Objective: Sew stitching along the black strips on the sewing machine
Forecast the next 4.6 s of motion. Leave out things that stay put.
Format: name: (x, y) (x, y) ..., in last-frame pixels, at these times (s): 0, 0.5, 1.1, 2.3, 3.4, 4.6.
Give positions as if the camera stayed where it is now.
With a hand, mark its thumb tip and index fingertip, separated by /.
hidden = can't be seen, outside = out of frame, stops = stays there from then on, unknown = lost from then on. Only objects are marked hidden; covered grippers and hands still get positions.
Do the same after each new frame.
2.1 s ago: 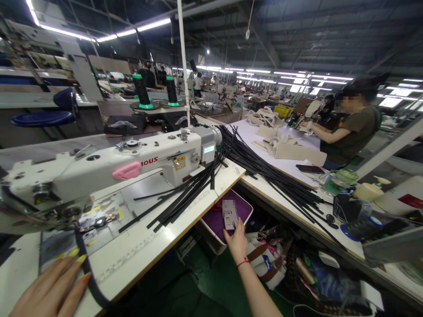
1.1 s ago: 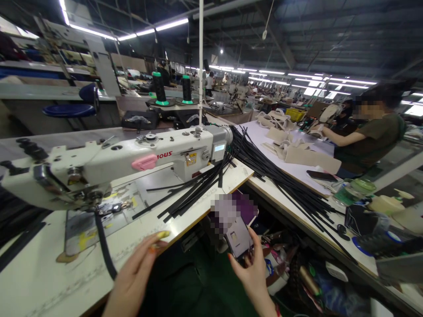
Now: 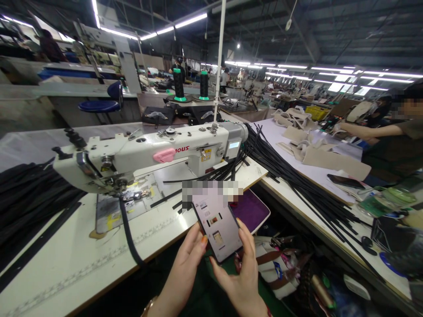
smartphone: (217, 225) (217, 226) (214, 227) (213, 231) (219, 242) (215, 241)
left hand: (204, 235)/(205, 216) (205, 231)/(206, 215) (200, 230)/(202, 215) (199, 234)/(201, 218) (205, 244)/(210, 227) (201, 241)/(205, 225)
right hand: (219, 255)/(240, 231) (218, 256)/(239, 232) (237, 254)/(245, 228) (237, 251)/(240, 230) (240, 248)/(225, 237) (239, 257)/(227, 256)

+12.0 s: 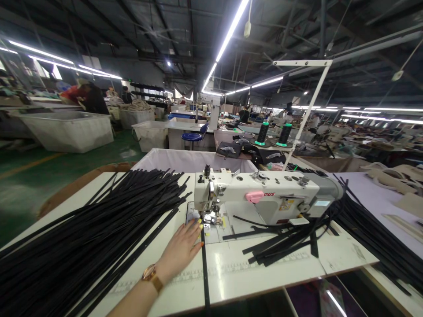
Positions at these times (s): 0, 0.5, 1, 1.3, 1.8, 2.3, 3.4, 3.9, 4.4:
black fabric strip: (205, 269) (205, 269) (204, 268) (203, 250) (202, 233) hidden hidden hidden hidden

